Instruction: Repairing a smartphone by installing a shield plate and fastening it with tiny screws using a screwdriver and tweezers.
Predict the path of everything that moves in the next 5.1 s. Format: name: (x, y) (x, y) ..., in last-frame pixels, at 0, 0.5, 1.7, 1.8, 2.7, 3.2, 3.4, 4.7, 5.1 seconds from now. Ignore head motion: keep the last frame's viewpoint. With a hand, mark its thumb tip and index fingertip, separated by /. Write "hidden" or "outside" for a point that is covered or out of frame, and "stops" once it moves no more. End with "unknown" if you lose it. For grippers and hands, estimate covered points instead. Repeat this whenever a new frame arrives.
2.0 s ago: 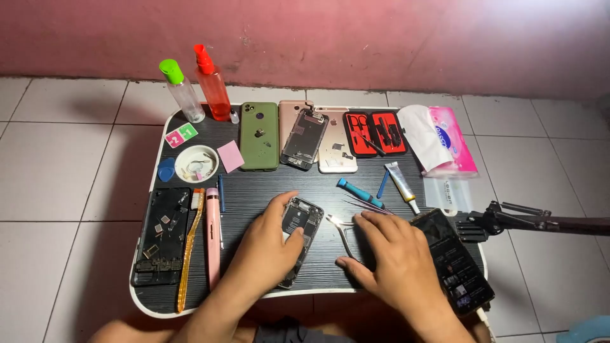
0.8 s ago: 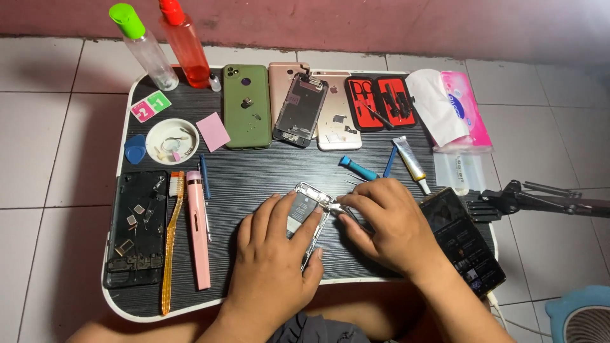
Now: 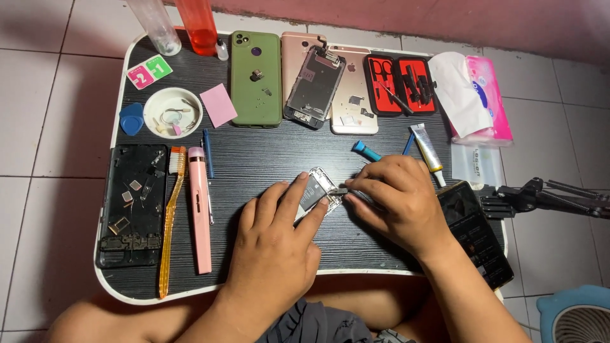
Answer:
metal nippers: (351, 195) (350, 196) (346, 211) (346, 212) (350, 199) (348, 201) (348, 204) (354, 204) (353, 202)
left hand: (309, 242)/(324, 201) (308, 243)/(324, 202) (321, 248)/(322, 211) (327, 254)/(322, 211) (306, 249)/(317, 210) stops
right hand: (346, 195)/(351, 184) (344, 196)/(347, 183) (335, 201)/(343, 199) (334, 203)/(344, 201) (340, 196)/(346, 189) (339, 199)/(345, 192) (337, 198)/(345, 194) (346, 201)/(352, 193) (344, 198)/(351, 191)

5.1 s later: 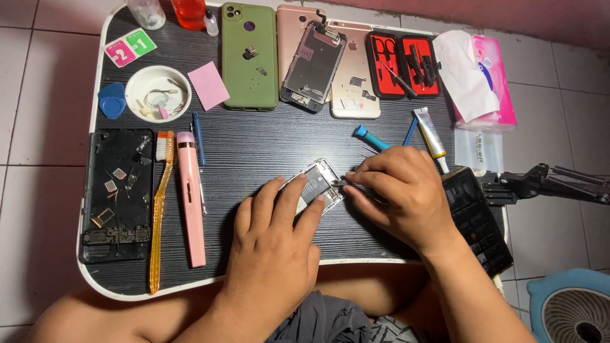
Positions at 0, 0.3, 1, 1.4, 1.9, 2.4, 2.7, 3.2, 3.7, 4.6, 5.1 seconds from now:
opened smartphone with exposed battery: (306, 197) (305, 197) (307, 200) (314, 206) (321, 204) (320, 207) (324, 206) (313, 198) (309, 194) (307, 198) (306, 204)
metal nippers: (355, 190) (352, 190) (351, 197) (349, 199) (374, 195) (375, 194) (375, 199) (369, 199) (358, 197) (354, 201) (349, 208)
left hand: (308, 242)/(321, 199) (309, 243)/(321, 198) (321, 244)/(326, 203) (340, 256)/(324, 208) (340, 221)/(334, 176) (340, 218)/(333, 182) (341, 218)/(323, 179) (323, 216)/(320, 184) (313, 221)/(322, 193) (313, 224)/(320, 194) (324, 228)/(320, 199)
right hand: (345, 185)/(353, 179) (343, 186)/(351, 181) (339, 187)/(349, 184) (339, 190)/(347, 187) (372, 198)/(377, 176) (371, 196)/(380, 174) (363, 198)/(378, 177) (359, 196)/(362, 181) (346, 195)/(353, 186) (342, 195)/(352, 190) (336, 197)/(349, 199)

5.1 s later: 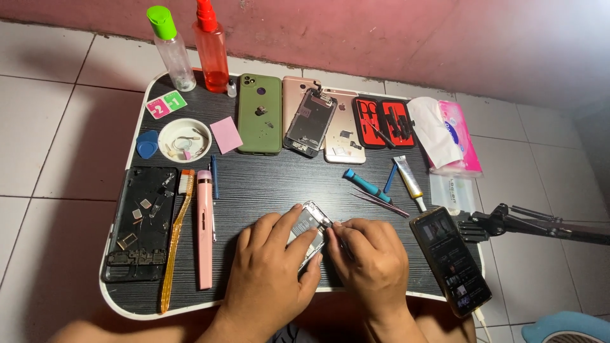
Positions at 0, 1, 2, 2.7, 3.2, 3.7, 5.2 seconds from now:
opened smartphone with exposed battery: (302, 235) (320, 253) (306, 236) (308, 237) (310, 239) (313, 239) (316, 245)
metal nippers: (338, 239) (352, 226) (343, 227) (341, 235) (347, 240) (363, 222) (354, 212)
left hand: (318, 257)/(314, 232) (354, 297)/(319, 246) (302, 291)/(315, 254) (306, 283)/(319, 250) (311, 285)/(321, 249) (343, 271)/(327, 239) (333, 285)/(330, 242)
right hand: (328, 230)/(339, 231) (346, 222)/(352, 216) (334, 225)/(344, 222) (332, 225)/(342, 230) (341, 229)/(345, 231) (360, 228)/(362, 212) (350, 215)/(364, 213)

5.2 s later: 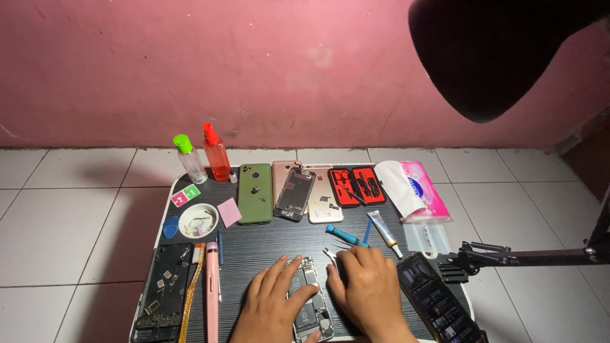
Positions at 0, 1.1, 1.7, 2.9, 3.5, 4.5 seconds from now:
blue precision screwdriver: (346, 236) (349, 212) (373, 215) (400, 245) (400, 226) (404, 233)
thin metal tweezers: hidden hidden (346, 221) (349, 239) (340, 235) (342, 232)
left hand: (320, 333)/(315, 292) (322, 340)/(314, 285) (318, 332)/(309, 285) (326, 239)/(331, 238) (319, 246)/(315, 242) (318, 256)/(312, 237)
right hand: (329, 267)/(342, 263) (353, 223)/(351, 207) (370, 225)/(366, 212) (382, 236)/(390, 232) (377, 240)/(410, 223) (407, 244)/(403, 225)

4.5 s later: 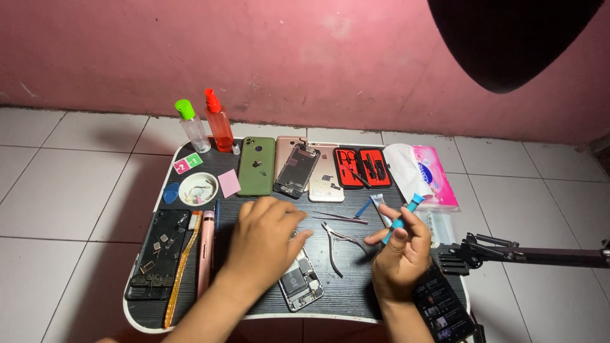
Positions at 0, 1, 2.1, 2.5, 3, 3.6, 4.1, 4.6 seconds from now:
blue precision screwdriver: (401, 220) (347, 238) (373, 242) (383, 245) (398, 249) (383, 254) (383, 251) (378, 241)
left hand: (310, 235)/(306, 216) (347, 212)/(346, 213) (325, 254)/(327, 246) (334, 259)/(335, 247) (331, 260)/(329, 241) (335, 263)/(329, 227) (335, 266)/(328, 229) (258, 200)/(255, 181)
right hand: (402, 231)/(402, 212) (349, 243)/(347, 235) (380, 240)/(381, 233) (391, 244)/(390, 237) (411, 250)/(409, 242) (393, 255)/(394, 247) (388, 252)/(396, 242) (364, 247)/(406, 229)

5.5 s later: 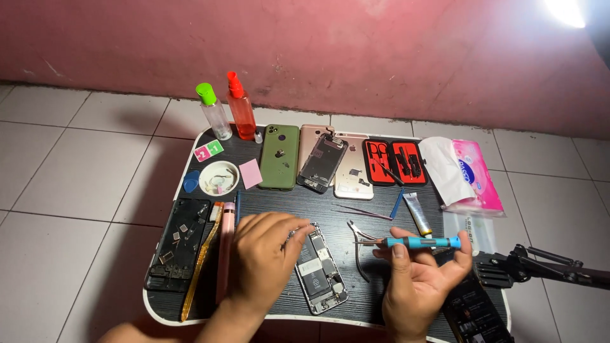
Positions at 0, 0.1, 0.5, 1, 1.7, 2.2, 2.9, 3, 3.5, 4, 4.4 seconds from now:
blue precision screwdriver: (416, 243) (406, 246) (387, 247) (380, 248) (379, 248) (377, 250) (395, 246) (394, 246) (391, 240) (400, 243) (382, 254)
left hand: (312, 232)/(308, 225) (319, 242)/(313, 240) (319, 247)/(310, 249) (316, 249)/(311, 251) (318, 250)/(311, 252) (316, 249)/(311, 253) (307, 263)/(299, 247) (304, 262)/(300, 246) (315, 273)/(306, 250) (319, 252)/(317, 252) (318, 253)/(312, 255)
right hand: (401, 248)/(456, 235) (389, 248)/(446, 235) (369, 251)/(425, 236) (361, 253)/(415, 238) (362, 253)/(417, 238) (358, 255)/(414, 239) (377, 251)/(430, 235) (377, 251)/(430, 236) (372, 247)/(420, 225) (386, 247)/(437, 228) (364, 259)/(418, 243)

